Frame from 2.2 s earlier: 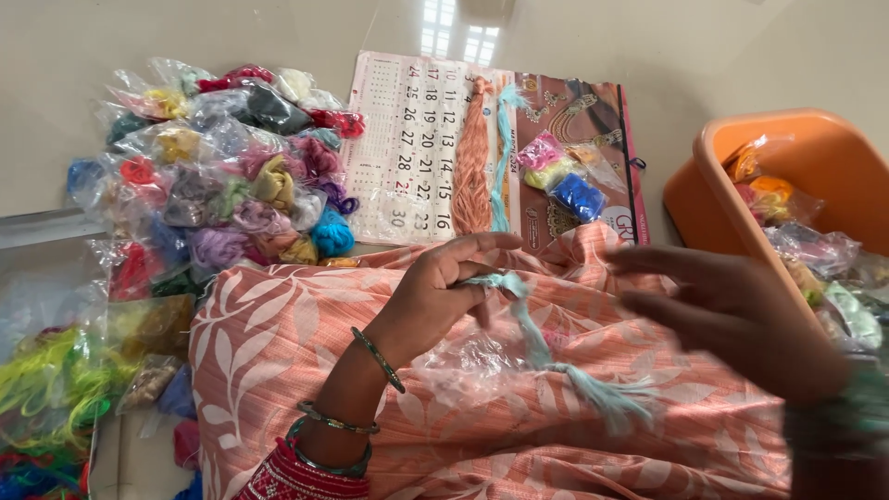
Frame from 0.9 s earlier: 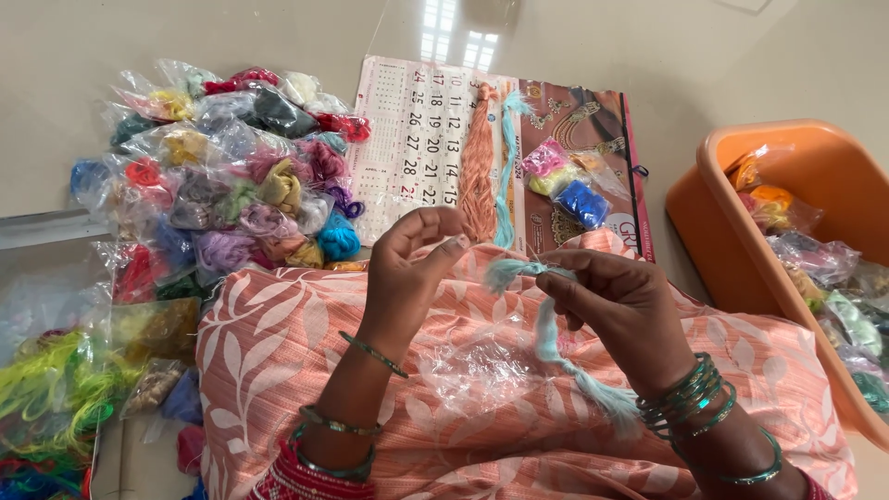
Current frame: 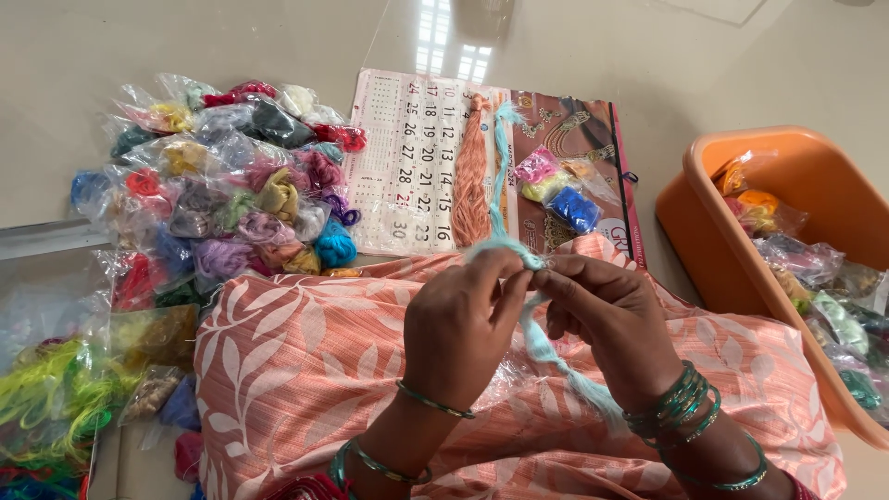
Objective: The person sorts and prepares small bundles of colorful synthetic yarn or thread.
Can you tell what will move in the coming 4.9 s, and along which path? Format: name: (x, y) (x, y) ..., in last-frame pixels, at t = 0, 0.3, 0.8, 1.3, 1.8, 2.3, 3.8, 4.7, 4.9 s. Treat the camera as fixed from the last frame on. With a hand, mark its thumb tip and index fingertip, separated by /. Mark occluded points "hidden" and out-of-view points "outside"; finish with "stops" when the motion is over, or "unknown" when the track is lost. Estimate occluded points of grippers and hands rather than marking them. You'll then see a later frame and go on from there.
left hand: (530, 276)/(514, 268) (538, 277)/(522, 251) (530, 280)/(521, 265) (520, 283)/(508, 280) (516, 283)/(506, 279) (526, 300)/(512, 299) (540, 308)/(547, 297) (536, 333)/(532, 323) (539, 327)/(532, 316)
right hand: (555, 279)/(535, 276) (555, 283)/(545, 272) (552, 298)/(550, 270) (546, 310)/(545, 280) (549, 303)/(545, 272) (543, 318)/(537, 285) (547, 343)/(558, 321) (547, 361)/(555, 343) (548, 351)/(558, 329)

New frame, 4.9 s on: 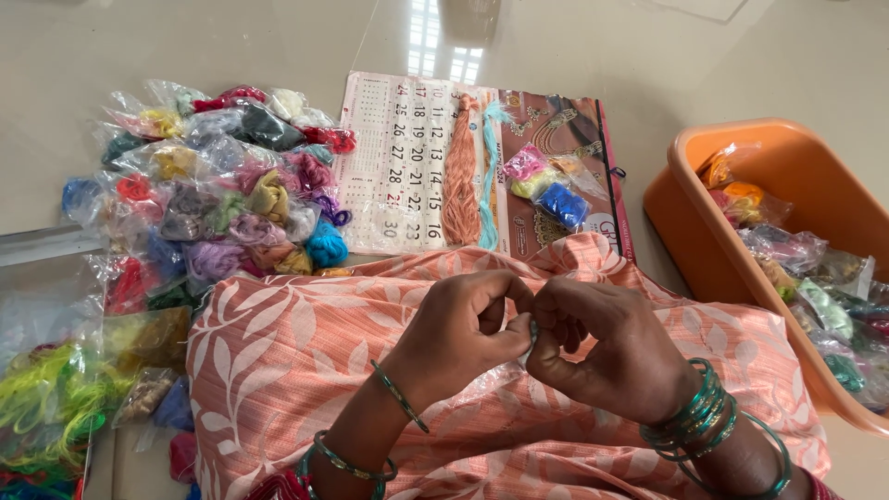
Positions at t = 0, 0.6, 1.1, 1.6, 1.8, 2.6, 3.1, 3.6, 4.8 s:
left hand: (529, 325)/(523, 315) (531, 304)/(528, 300) (514, 282)/(509, 277) (523, 284)/(515, 280) (520, 280)/(527, 273) (541, 301)/(535, 292) (528, 300)/(537, 296) (531, 301)/(536, 293) (522, 299)/(503, 295)
right hand: (539, 350)/(548, 327) (546, 331)/(555, 317) (563, 305)/(561, 274) (535, 305)/(541, 278) (542, 302)/(548, 283) (551, 319)/(560, 296) (553, 317)/(558, 296) (547, 321)/(547, 291) (546, 324)/(533, 288)

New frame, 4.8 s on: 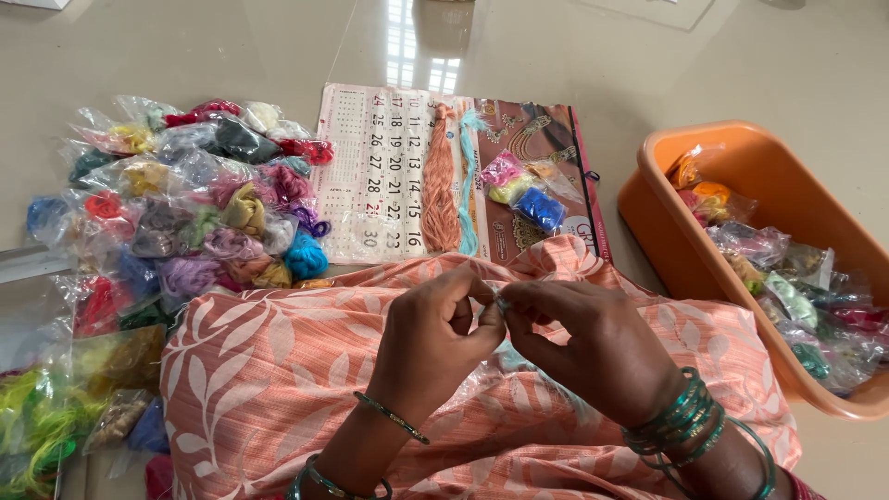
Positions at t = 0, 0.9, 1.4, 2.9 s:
left hand: (498, 312)/(479, 308) (505, 313)/(486, 308) (508, 314)/(499, 295) (504, 306)/(481, 300)
right hand: (522, 336)/(508, 300) (517, 331)/(521, 317) (521, 327)/(528, 311) (512, 323)/(511, 276)

